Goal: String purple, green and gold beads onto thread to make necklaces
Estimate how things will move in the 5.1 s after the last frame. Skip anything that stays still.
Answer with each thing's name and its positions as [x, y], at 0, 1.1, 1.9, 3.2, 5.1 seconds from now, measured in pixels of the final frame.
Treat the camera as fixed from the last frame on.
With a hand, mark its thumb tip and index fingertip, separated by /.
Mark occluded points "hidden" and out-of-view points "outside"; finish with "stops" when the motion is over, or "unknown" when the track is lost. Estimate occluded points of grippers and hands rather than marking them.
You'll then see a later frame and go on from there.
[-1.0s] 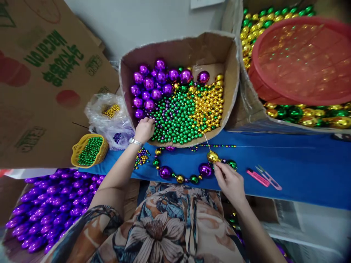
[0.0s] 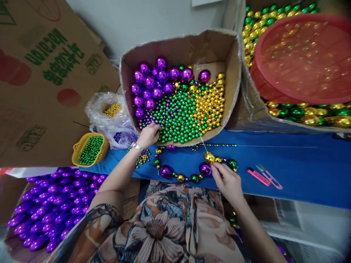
long beading needle: [205, 146] [218, 148] hidden [229, 151] outside
purple, green and gold bead strand: [188, 174] [188, 174] [212, 159] [196, 172] [200, 168]
medium gold bead: [209, 158] [226, 157] [228, 174] [227, 169] [261, 162]
small purple bead: hidden [213, 137] hidden hidden [271, 156]
left hand: [159, 133]/[162, 131] [216, 141]/[214, 134] [227, 175]/[232, 174] [238, 149]/[234, 149] [191, 174]/[196, 170]
right hand: [213, 168]/[210, 164] [234, 169]/[229, 163] [228, 176]/[224, 174] [232, 172]/[227, 165] outside

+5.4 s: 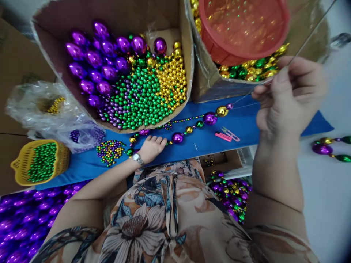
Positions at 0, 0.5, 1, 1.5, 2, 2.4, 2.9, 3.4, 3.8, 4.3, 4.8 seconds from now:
long beading needle: [310, 36] [313, 17] [280, 62] [224, 94] [221, 96] [196, 110] [191, 113] [179, 115] [178, 119] [179, 121] [179, 123]
purple, green and gold bead strand: [173, 137] [164, 134] [170, 144] [157, 146] [156, 140] [158, 147] stops
medium gold bead: [222, 111] [207, 122] [218, 133] [188, 138] stops
small purple bead: [230, 106] [212, 117] [226, 125] [194, 133] [192, 131] [193, 131] [193, 131] hidden hidden hidden hidden
medium green bead: hidden hidden hidden hidden hidden hidden [157, 54] [164, 94] [163, 97] [163, 99] [162, 101]
left hand: [161, 144]/[166, 140] [195, 141]/[196, 123] [179, 153]/[181, 151] [165, 159]/[166, 156] [168, 156]/[166, 154] [149, 66]/[149, 62] [159, 62]/[158, 52] [161, 90]/[164, 87] [158, 93]/[160, 94] [159, 94]/[160, 97] [158, 96]/[161, 99]
right hand: [279, 70]/[285, 62] [259, 87]/[265, 74] [261, 89]/[264, 84] [215, 114]/[215, 114] [210, 117]/[211, 116] [198, 129]/[197, 125] [195, 130]/[193, 127] [190, 128]/[185, 123] [189, 131]/[184, 128] [189, 133]/[184, 129] [189, 134]/[185, 131]

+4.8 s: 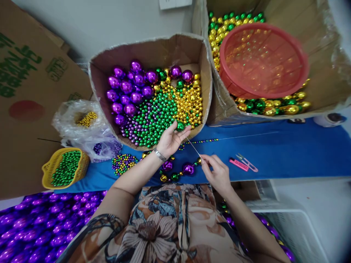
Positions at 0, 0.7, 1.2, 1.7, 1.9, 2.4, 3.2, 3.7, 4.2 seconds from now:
long beading needle: [194, 148] [194, 148] [195, 148] [193, 141] [194, 140] [197, 139] [195, 140] [198, 140] [208, 149]
medium green bead: [180, 126] [181, 128] [187, 135] [198, 147] [199, 149] [202, 149] [201, 150] [204, 146] [211, 152]
small gold bead: hidden hidden hidden hidden hidden [189, 118] [186, 127] [191, 129] hidden
left hand: [177, 121]/[179, 124] [178, 123]/[180, 125] [187, 133]/[184, 131] [185, 133]/[185, 130] [183, 123]/[183, 119] [190, 118]/[191, 116] [186, 126]/[190, 123] [193, 130]/[194, 126] [211, 147]/[210, 148]
right hand: [204, 161]/[199, 157] [204, 161]/[200, 157] [203, 160]/[199, 156] [204, 158]/[201, 155] [205, 158]/[202, 156] [208, 159]/[205, 156] [208, 159]/[204, 155] [211, 157]/[208, 153] [216, 155]/[213, 151]

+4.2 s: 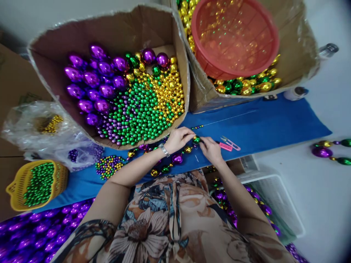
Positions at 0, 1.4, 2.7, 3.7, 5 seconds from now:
long beading needle: [193, 137] [192, 126] [180, 134] [177, 130] [177, 128]
medium green bead: [196, 140] [192, 145] [189, 147] stops
large purple bead: hidden [97, 85] [161, 120] [185, 136] [185, 136]
left hand: [195, 135]/[195, 136] [127, 97]/[114, 82] [153, 113]/[162, 115] [168, 123]/[168, 116] [168, 118]/[167, 117]
right hand: [202, 141]/[199, 138] [196, 143]/[193, 139] [191, 147]/[186, 143] stops

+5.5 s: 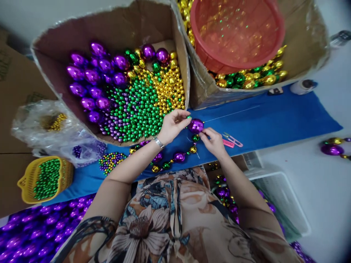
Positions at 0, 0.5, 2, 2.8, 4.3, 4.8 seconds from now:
long beading needle: [192, 122] hidden [235, 107] [226, 112] outside outside
purple, green and gold bead strand: [167, 159] [167, 157] [177, 153] [176, 154] [177, 157] [187, 158]
medium gold bead: [193, 150] [193, 150] [193, 150] [193, 150] [196, 146] [201, 144]
medium green bead: [196, 138] [193, 141] hidden hidden hidden [209, 132]
large purple bead: [195, 126] [201, 133] [212, 136] [211, 136] [227, 124] [238, 113]
small green bead: [189, 118] hidden hidden hidden [241, 117] [254, 102]
left hand: [192, 119]/[189, 115] [202, 125]/[203, 124] [216, 129]/[216, 130] [214, 129]/[214, 129] [238, 138]/[233, 121] [251, 127]/[242, 115]
right hand: [200, 133]/[198, 134] [200, 137]/[199, 137] [230, 118]/[228, 116] [219, 125]/[216, 123] [311, 82]/[295, 86] outside

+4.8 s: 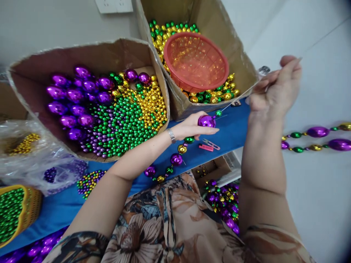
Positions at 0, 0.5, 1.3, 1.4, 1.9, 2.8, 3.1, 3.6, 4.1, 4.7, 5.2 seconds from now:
long beading needle: [318, 42] [303, 71] [194, 118] [194, 118] [190, 120] [189, 126] [183, 130] [170, 134] [173, 137] [173, 131] [174, 130]
purple, green and gold bead strand: [171, 162] [157, 168] [150, 161] [150, 161] [148, 162] [152, 162] stops
large purple bead: [206, 122] [188, 141] [184, 152] [183, 152] [177, 144] stops
small green bead: [219, 113] [196, 137] hidden hidden hidden hidden hidden hidden hidden hidden hidden
medium gold bead: hidden hidden hidden hidden hidden hidden hidden [159, 116] [165, 126] [178, 139] [179, 139]
left hand: [217, 132]/[211, 123] [192, 152]/[189, 139] [192, 147]/[191, 150] [192, 147]/[190, 149] [179, 158]/[178, 160] [152, 109]/[153, 106] [157, 102]/[158, 94] [157, 112]/[159, 114] [167, 125]/[165, 120] [155, 118]/[158, 116] [153, 119]/[157, 119]
right hand: [305, 59]/[289, 63] [286, 84]/[275, 88] [190, 133]/[187, 131] [189, 134]/[186, 132] [187, 137]/[185, 135] [188, 143]/[185, 140] [185, 145]/[181, 142] [180, 148]/[175, 143] [180, 148]/[176, 144] [182, 146]/[179, 144] [183, 146]/[180, 144]

